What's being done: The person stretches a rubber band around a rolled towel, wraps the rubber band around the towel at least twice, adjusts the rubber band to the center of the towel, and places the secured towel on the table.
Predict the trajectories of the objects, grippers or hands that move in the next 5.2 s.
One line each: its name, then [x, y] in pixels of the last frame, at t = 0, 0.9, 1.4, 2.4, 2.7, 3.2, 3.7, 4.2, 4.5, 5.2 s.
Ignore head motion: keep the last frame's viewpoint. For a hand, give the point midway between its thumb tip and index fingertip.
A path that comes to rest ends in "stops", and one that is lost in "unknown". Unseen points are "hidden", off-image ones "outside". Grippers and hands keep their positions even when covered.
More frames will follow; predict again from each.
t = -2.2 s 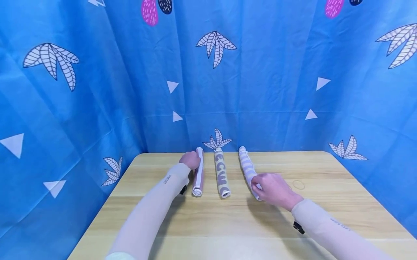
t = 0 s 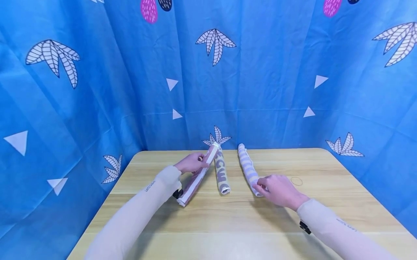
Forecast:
pink and white rolled towel: [199, 175] [202, 180] [202, 175] [205, 177] [206, 179] [209, 182] [209, 183] [209, 184] stops
thin tan rubber band: hidden hidden hidden [282, 186] [281, 184] [279, 184] [277, 184] [275, 183] [276, 186] [264, 185]
left hand: [206, 164] [214, 167] [214, 163] [218, 168] [220, 173] [220, 177] [220, 179] [220, 179] [220, 180] [222, 182]
right hand: [255, 191] [260, 190] [263, 188] [278, 187] [281, 191] [280, 187] [277, 183] [272, 178] [273, 187] [261, 184]

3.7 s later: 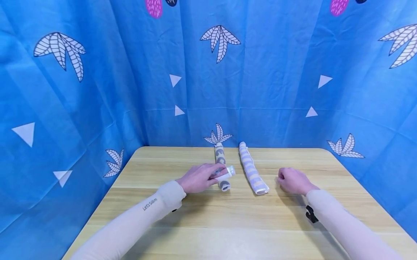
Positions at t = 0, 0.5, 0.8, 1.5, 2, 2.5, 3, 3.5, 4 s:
pink and white rolled towel: [210, 180] [210, 180] [211, 180] [212, 182] [212, 183] [213, 183] [215, 184] [221, 190] [219, 191]
thin tan rubber band: [278, 182] [276, 182] [276, 184] [265, 183] [256, 181] [253, 179] [251, 181] [244, 184] [240, 187]
left hand: [221, 176] [221, 176] [221, 177] [223, 179] [222, 179] [224, 180] [227, 181] [233, 189] [230, 192]
right hand: [277, 181] [273, 177] [273, 185] [261, 182] [253, 181] [249, 177] [245, 185] [237, 186] [234, 189]

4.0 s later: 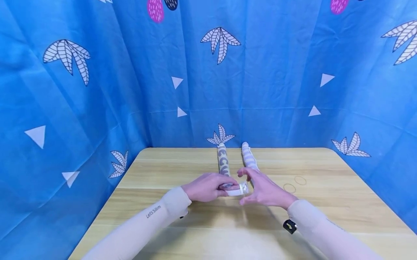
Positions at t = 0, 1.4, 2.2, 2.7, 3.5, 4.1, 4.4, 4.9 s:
pink and white rolled towel: [220, 191] [221, 191] [220, 189] [212, 185] [212, 193] [211, 201] [210, 202] [210, 198]
thin tan rubber band: [242, 187] [238, 188] [235, 180] [233, 176] [232, 177] [236, 174] [236, 178] [231, 184]
left hand: [232, 192] [229, 192] [232, 185] [227, 176] [225, 173] [225, 175] [229, 179] [228, 184]
right hand: [235, 189] [228, 192] [228, 181] [229, 180] [231, 182] [243, 168] [236, 177] [227, 189]

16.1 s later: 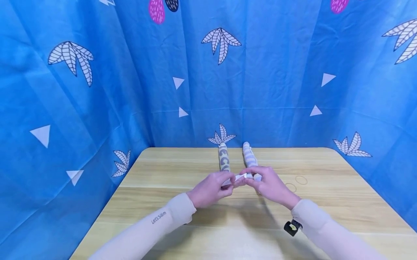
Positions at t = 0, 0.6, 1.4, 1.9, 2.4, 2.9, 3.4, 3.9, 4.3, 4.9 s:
right hand: [239, 179] [238, 184] [240, 177] [239, 177] [246, 170] [239, 173] [238, 179] [237, 179] [235, 179] [238, 181]

